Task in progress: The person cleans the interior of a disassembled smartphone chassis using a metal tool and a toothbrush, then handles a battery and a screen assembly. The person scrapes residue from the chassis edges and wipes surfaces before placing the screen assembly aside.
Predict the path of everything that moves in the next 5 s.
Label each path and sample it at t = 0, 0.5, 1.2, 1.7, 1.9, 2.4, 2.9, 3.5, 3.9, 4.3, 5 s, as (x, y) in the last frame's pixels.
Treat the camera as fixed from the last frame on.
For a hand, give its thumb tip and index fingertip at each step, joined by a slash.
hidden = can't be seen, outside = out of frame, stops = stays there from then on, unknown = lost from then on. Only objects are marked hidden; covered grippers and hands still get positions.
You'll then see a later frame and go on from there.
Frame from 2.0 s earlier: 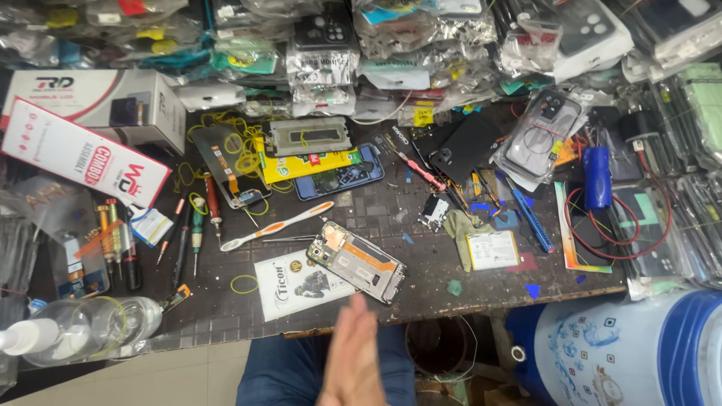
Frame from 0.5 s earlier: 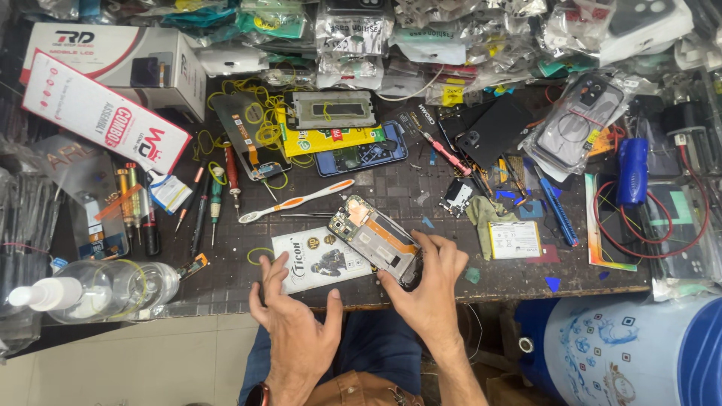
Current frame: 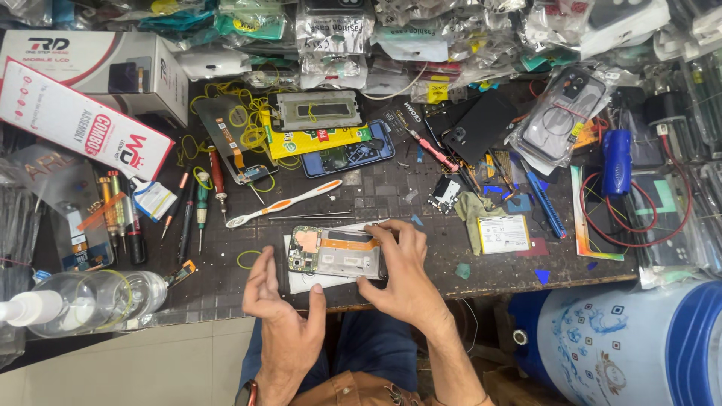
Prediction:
white phone battery with yellow edges: (503, 235) (503, 235) (503, 235) (506, 233) (508, 245) (424, 306) (386, 309) (381, 318) (380, 322) (383, 322) (383, 330)
left hand: (316, 288)/(269, 268) (318, 281)/(280, 257) (313, 282)/(280, 260) (300, 281)/(263, 266) (298, 281)/(256, 272) (395, 324)/(393, 287) (381, 324)/(383, 301) (379, 338)/(381, 310) (379, 341)/(381, 317) (380, 339)/(382, 315) (380, 345)/(380, 323)
right hand: (363, 281)/(372, 227) (364, 282)/(373, 225) (488, 243)/(533, 213) (488, 238)/(528, 215) (513, 235)/(527, 231) (449, 296)/(467, 289) (404, 297)/(408, 272) (401, 297)/(400, 282) (401, 299)/(399, 286) stops

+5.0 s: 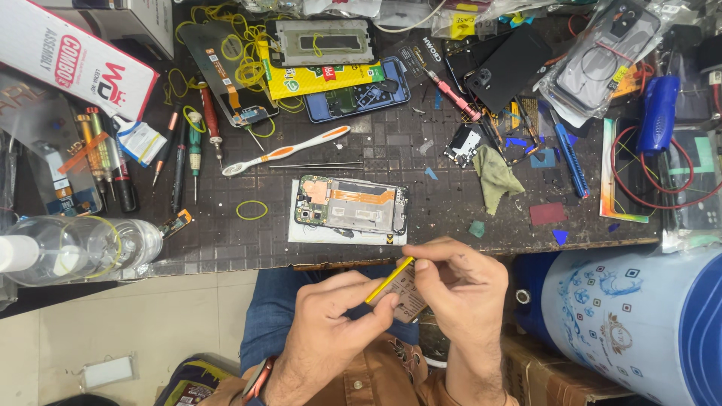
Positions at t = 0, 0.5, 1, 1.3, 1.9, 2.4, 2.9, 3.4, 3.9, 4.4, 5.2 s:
white phone battery with yellow edges: (399, 290) (397, 292) (395, 291) (391, 284) (389, 288) (388, 285) (380, 278) (382, 284) (375, 282) (379, 295) (390, 308)
left hand: (391, 304)/(392, 282) (391, 307)/(391, 285) (387, 304)/(388, 283) (384, 300)/(387, 275) (381, 302)/(383, 278) (380, 297)/(380, 273) (382, 299)/(383, 275) (381, 302)/(382, 274) (379, 302)/(375, 278) (383, 316)/(382, 286) (391, 329)/(394, 306)
right hand: (417, 260)/(412, 248) (411, 265)/(412, 253) (420, 261)/(409, 251) (404, 261)/(405, 247) (407, 258)/(403, 249) (413, 254)/(402, 242) (397, 263)/(406, 251) (397, 264)/(407, 260) (415, 264)/(427, 260) (403, 270)/(407, 256) (412, 287)/(412, 280)

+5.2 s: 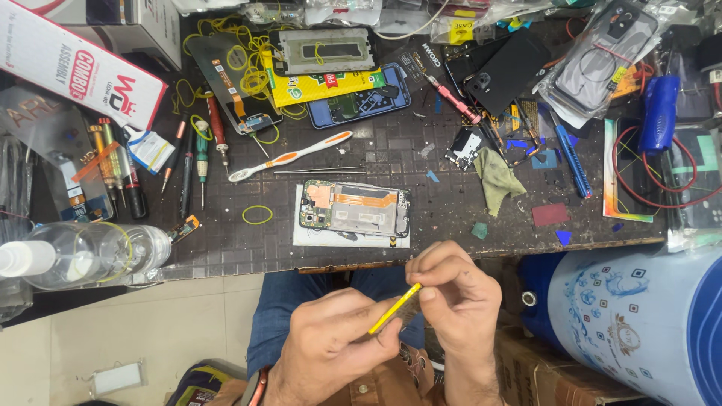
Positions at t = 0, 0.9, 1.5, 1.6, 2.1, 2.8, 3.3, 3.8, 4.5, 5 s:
white phone battery with yellow edges: (396, 310) (394, 308) (391, 294) (394, 298) (396, 292) (389, 291) (371, 267) (378, 276) (560, 213) (547, 212)
left hand: (397, 331)/(400, 307) (396, 331)/(398, 307) (392, 318)/(396, 293) (395, 320)/(396, 296) (393, 314)/(395, 291) (385, 304)/(382, 283) (351, 272)/(361, 259) (371, 281)/(372, 261) (331, 269)/(331, 256) (311, 262)/(322, 260)
right hand: (418, 289)/(417, 281) (417, 298)/(419, 288) (414, 280)/(405, 276) (417, 290)/(409, 282) (422, 263)/(403, 268) (438, 263)/(425, 263) (414, 282)/(416, 258) (410, 284)/(408, 271) (576, 236)/(585, 227) (398, 250)/(422, 201)

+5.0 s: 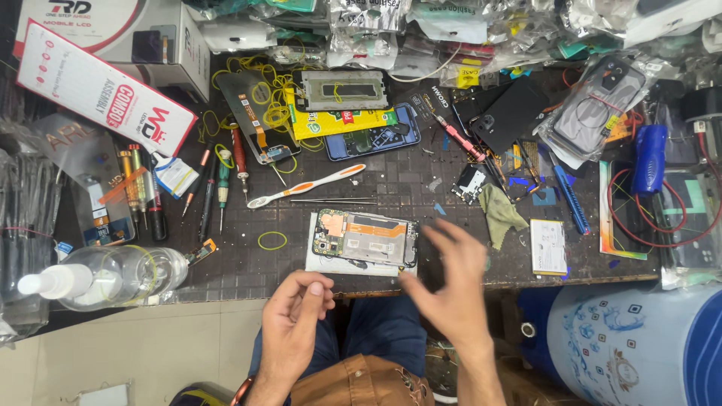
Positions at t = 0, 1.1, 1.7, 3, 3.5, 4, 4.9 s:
smartphone chassis: (364, 239) (444, 238) (402, 301) (361, 307) (359, 302) (364, 282) (371, 247)
white Ticon screen protector packet: (359, 258) (359, 258) (359, 258) (359, 258) (359, 258) (387, 254) (395, 246)
metal tweezers: (334, 200) (334, 200) (334, 200) (334, 200) (348, 187) (480, 224) (436, 332)
left hand: (320, 287)/(330, 286) (308, 285)/(318, 282) (355, 341)/(354, 270) (366, 300)/(368, 304) (365, 294)/(365, 297) (370, 278)/(364, 279) (381, 242)/(360, 232)
right hand: (404, 278)/(429, 232) (479, 264)/(421, 229) (452, 295)/(367, 309) (376, 231)/(375, 208) (374, 205)/(379, 198) (453, 240)/(451, 242) (412, 308)/(419, 304)

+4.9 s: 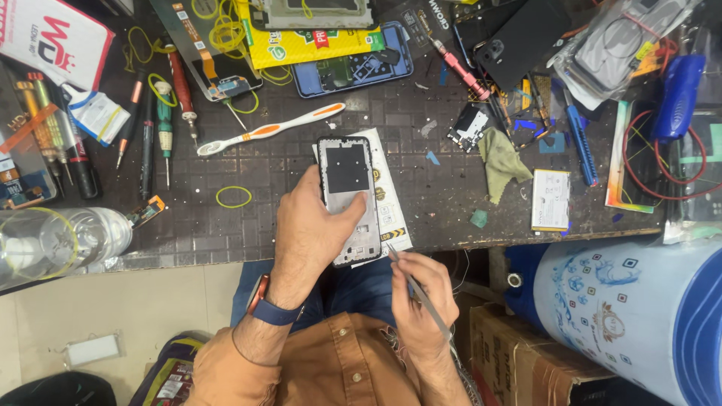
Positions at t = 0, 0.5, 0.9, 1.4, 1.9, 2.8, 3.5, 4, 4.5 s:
metal tweezers: (422, 295) (422, 301) (420, 301) (403, 304) (397, 283) (397, 296) (396, 283) (394, 262) (396, 275)
right hand: (397, 266)/(405, 261) (395, 273)/(403, 269) (393, 274)/(403, 271) (388, 272)/(393, 270) (387, 262)/(389, 261) (385, 263)/(387, 262) (384, 254)/(387, 252) (384, 242)/(386, 241) (385, 243)/(387, 242)

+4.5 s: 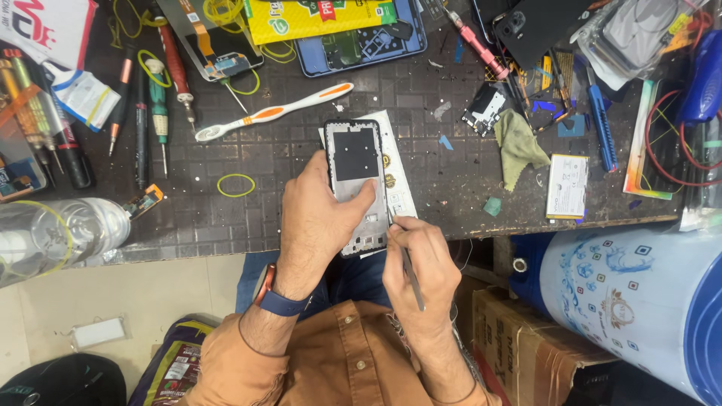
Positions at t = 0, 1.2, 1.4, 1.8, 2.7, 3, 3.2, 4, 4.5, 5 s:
metal tweezers: (407, 263) (403, 224) (402, 238) (403, 224) (403, 208) (402, 188) (406, 209) (414, 284) (415, 308) (421, 309)
right hand: (394, 228)/(397, 228) (393, 208)/(394, 204) (392, 208)/(393, 204) (391, 201)/(392, 196) (392, 188)/(394, 185) (391, 175)/(393, 172) (392, 184)/(394, 184) (398, 249)/(401, 250) (401, 278)/(404, 280) (401, 274)/(412, 273)

